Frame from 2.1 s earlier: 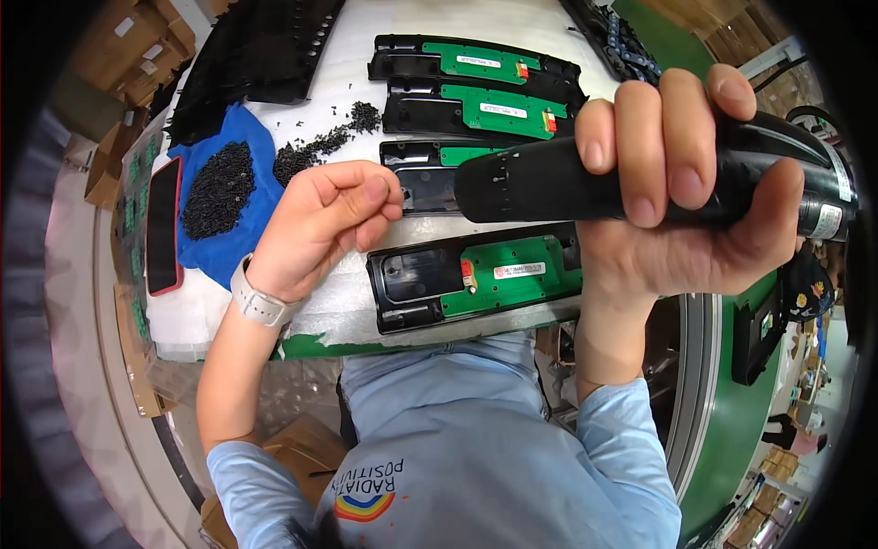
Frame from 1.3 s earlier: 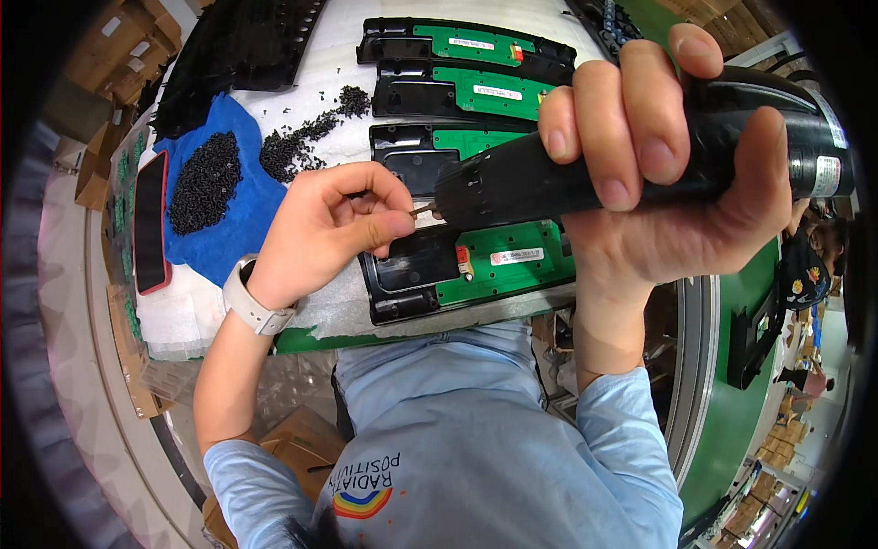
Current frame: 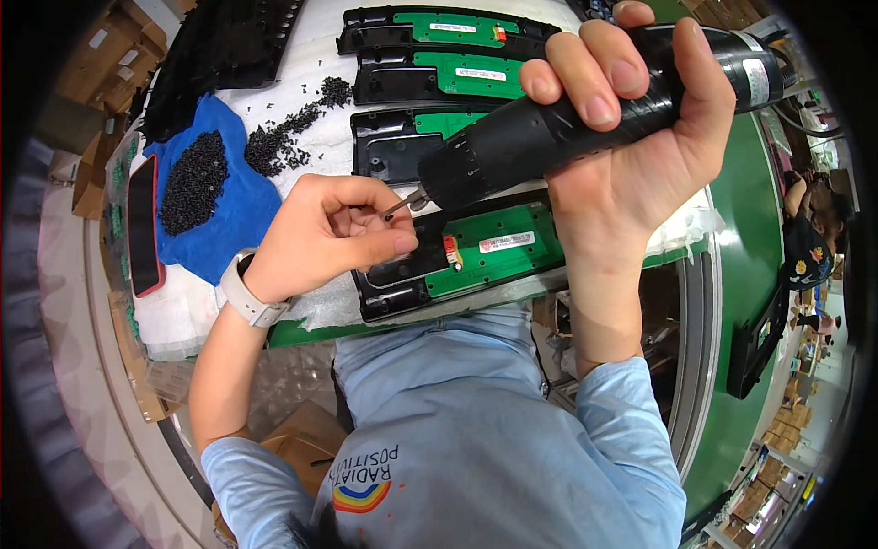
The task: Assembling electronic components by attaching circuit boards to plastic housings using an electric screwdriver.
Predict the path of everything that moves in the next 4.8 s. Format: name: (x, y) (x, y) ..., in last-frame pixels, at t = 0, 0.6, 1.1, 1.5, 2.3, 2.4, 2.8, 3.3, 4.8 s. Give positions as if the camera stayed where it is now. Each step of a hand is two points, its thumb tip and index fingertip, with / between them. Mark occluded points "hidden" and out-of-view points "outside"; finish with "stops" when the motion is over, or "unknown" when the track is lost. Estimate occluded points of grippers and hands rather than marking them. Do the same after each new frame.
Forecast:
black electric screwdriver: (604, 117) (602, 123) (601, 129) (601, 134) (603, 142) (606, 136) (684, 258) (686, 295) (626, 184)
small black screw: (388, 217) (394, 216) (398, 221) (403, 218) (405, 217) (408, 224) (519, 262) hidden hidden
left hand: (406, 245)/(399, 237) (402, 233)/(398, 229) (405, 237)/(399, 235) (404, 232)/(396, 230) (395, 222)/(395, 220) (394, 229)/(400, 225) (341, 154)/(370, 151) (345, 146)/(375, 173) (396, 218)/(393, 208)
right hand: (715, 60)/(723, 75) (711, 66)/(650, 29) (735, 97)/(681, 40) (734, 94)/(669, 34) (739, 105)/(690, 51) (752, 125)/(699, 62) (774, 302)/(742, 204) (735, 383)/(735, 269) (795, 198)/(746, 113)

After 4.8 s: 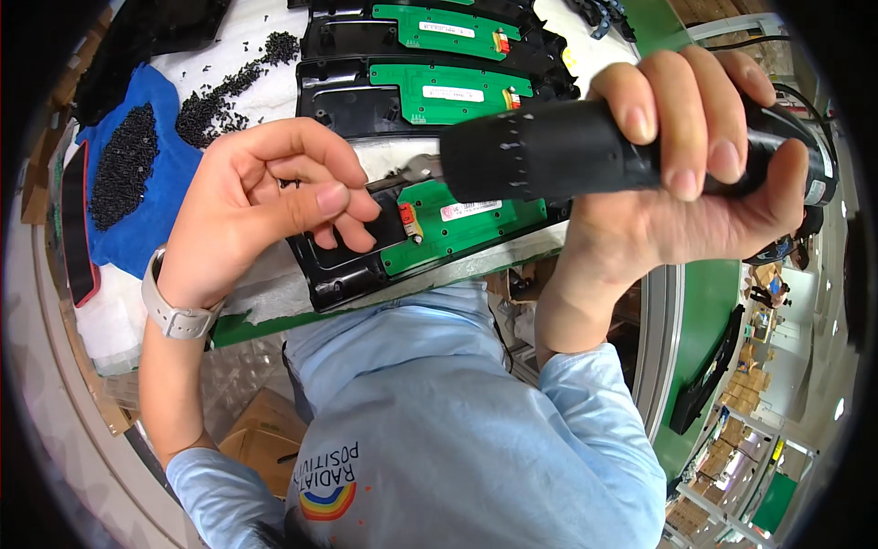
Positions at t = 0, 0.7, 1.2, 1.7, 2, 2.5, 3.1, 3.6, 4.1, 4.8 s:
black electric screwdriver: (631, 151) (591, 168) (688, 188) (720, 233) (714, 234) (725, 248) (623, 71) (631, 98) (638, 125) (638, 125)
black housing with green circuit board: (442, 224) (442, 224) (442, 224) (442, 224) (454, 215) (451, 218) (480, 181) (476, 106) (465, 128) (465, 128)
black housing with green circuit board: (432, 36) (432, 36) (432, 36) (432, 36) (432, 36) (432, 36) (432, 36) (432, 36) (432, 36) (449, 58)
black housing with green circuit board: outside outside outside outside outside outside outside outside (479, 8) (474, 15)
left hand: (349, 184)/(345, 173) (339, 220)/(331, 201) (268, 91)/(257, 82) (340, 179)/(339, 136) (370, 254)/(381, 199) (359, 228)/(374, 199) (382, 239)/(404, 162) (390, 100)/(387, 67) (467, 268)/(495, 226) (467, 250)/(488, 211)
right hand: (806, 192)/(772, 103) (799, 229)/(755, 88) (809, 225)/(781, 134) (763, 282)/(755, 190) (747, 268)/(734, 192) (777, 291)/(768, 180) (611, 79)/(632, 51) (478, 0)/outside (572, 75)/(569, 44) (528, 75)/(494, 28)

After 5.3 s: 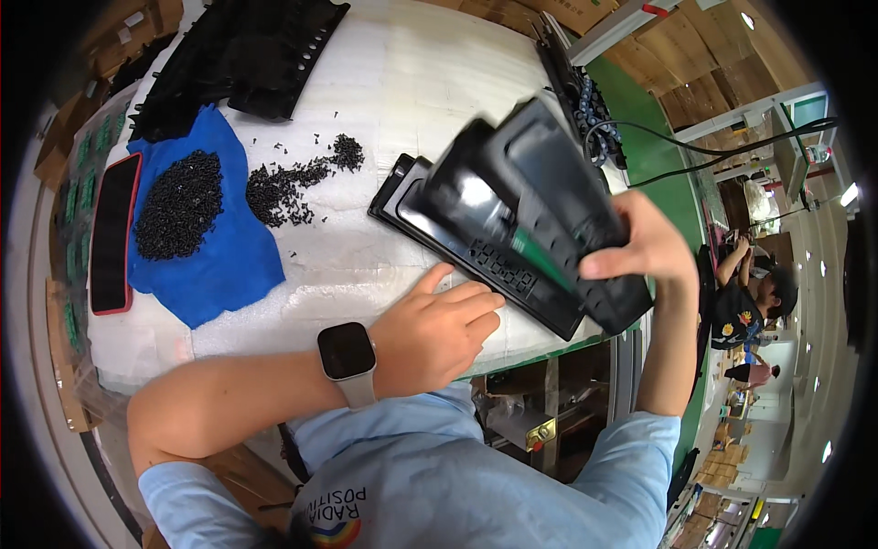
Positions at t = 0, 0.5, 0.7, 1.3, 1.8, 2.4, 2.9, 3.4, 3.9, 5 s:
black housing with green circuit board: (521, 231) (488, 262) (477, 234) (468, 187) (617, 270) hidden hidden hidden hidden hidden
black housing with green circuit board: (572, 209) (551, 284) (539, 277) (548, 275) (639, 333) (682, 302) (697, 328) stops
black housing with button holes: hidden hidden hidden hidden hidden hidden hidden hidden (399, 32) (497, 256)
left hand: (471, 348)/(489, 324) (456, 338)/(475, 319) (446, 336)/(456, 279) (444, 273)/(422, 167) (485, 351)/(489, 232) (480, 352)/(493, 337) outside (378, 543)/(413, 511) (387, 432)/(405, 401) (441, 222)/(447, 207)
right hand: (578, 269)/(572, 229) (511, 303)/(509, 220) (501, 288)/(500, 226) (482, 269)/(481, 191) (614, 298)/(597, 281) (707, 284)/(719, 283) (437, 88)/(431, 70) (341, 54)/(316, 43) (419, 68)/(405, 36) (456, 301)/(459, 281)

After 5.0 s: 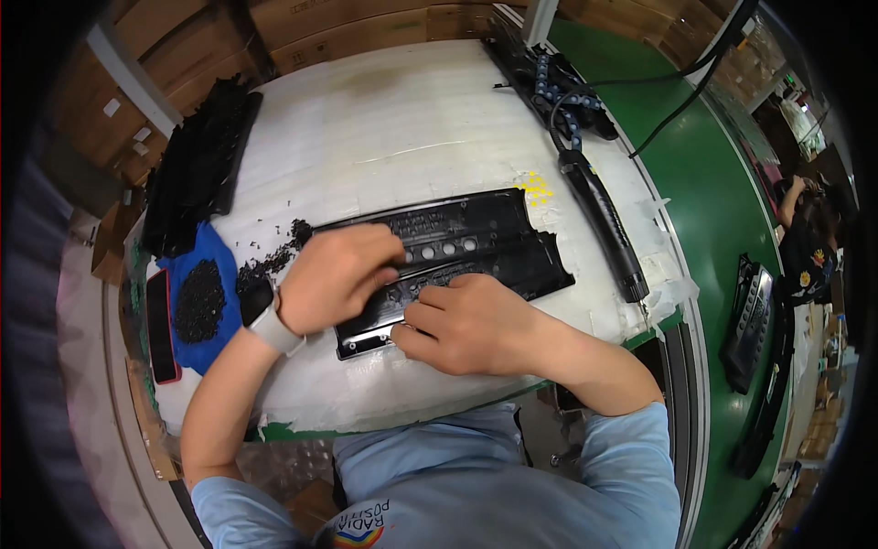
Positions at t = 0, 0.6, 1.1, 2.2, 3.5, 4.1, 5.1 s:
black housing with button holes: (460, 291) (449, 314) stops
black housing with button holes: (428, 231) (421, 224) (427, 240) (434, 254) (449, 254) stops
black housing with button holes: hidden hidden hidden hidden (424, 145) (401, 134) (401, 134)
black and blue button strip: hidden hidden hidden hidden hidden (536, 46) (363, 56)
left hand: (389, 274)/(390, 258) (323, 207)/(328, 191) (341, 251)/(336, 235) (390, 219)/(389, 210) (388, 177)/(387, 172) (387, 168)/(386, 166) (350, 47)/(356, 43)
right hand: (422, 345)/(415, 327) (480, 251)/(469, 196) (489, 265)/(477, 226) (475, 265)/(474, 229) (534, 88)/(537, 73) (540, 54)/(544, 40) (367, 62)/(368, 78)

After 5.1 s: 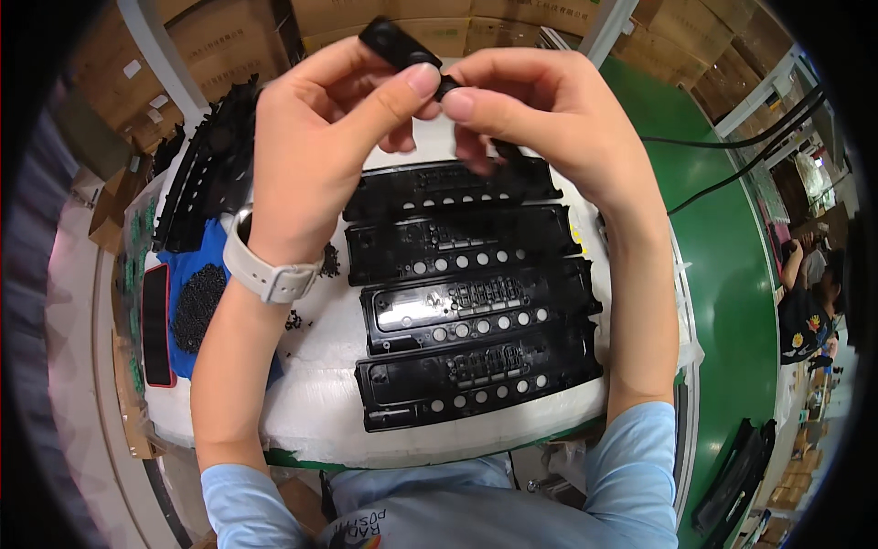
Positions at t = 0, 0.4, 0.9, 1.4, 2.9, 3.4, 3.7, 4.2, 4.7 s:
black and blue button strip: (439, 85) (473, 102) (454, 198) (454, 201) (461, 202) stops
black and blue button strip: hidden hidden hidden hidden (575, 111) (583, 67) (480, 95) (477, 164) (465, 244)
left hand: (430, 74)/(432, 67) (450, 148)/(458, 146) (417, 201)/(413, 195) (415, 201)/(415, 201) (424, 179)/(422, 178) (429, 179)/(427, 178) (437, 131)/(434, 106) (442, 204)/(447, 189) (422, 263)/(428, 253)
right hand: (452, 101)/(440, 114) (476, 110)/(458, 99) (496, 200)/(491, 189) (482, 194)/(479, 189) (597, 122)/(571, 95) (584, 83)/(593, 56) (505, 82)/(496, 59) (512, 193)/(498, 176) (524, 252)/(508, 238)

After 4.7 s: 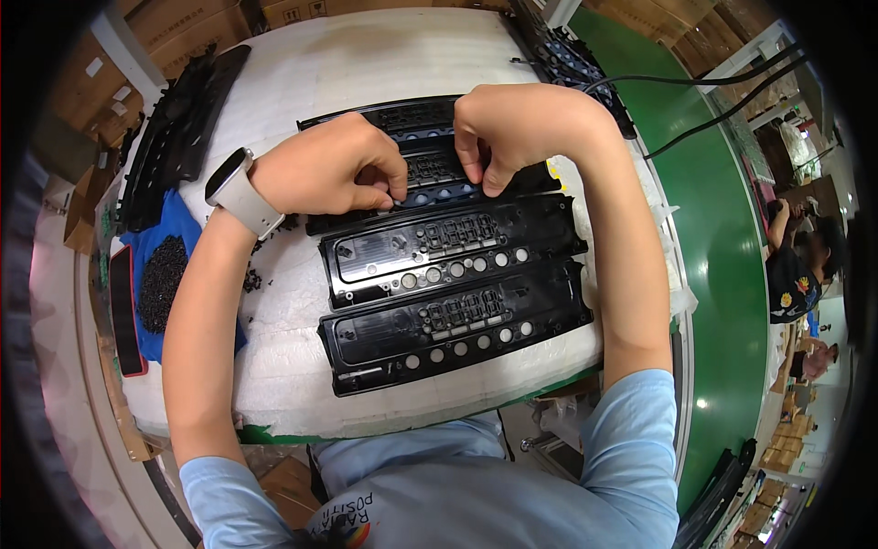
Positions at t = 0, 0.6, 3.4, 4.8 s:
left hand: (387, 205)/(394, 194) (359, 196)/(389, 199) unknown
right hand: (499, 188)/(482, 174) (482, 181)/(472, 174) unknown

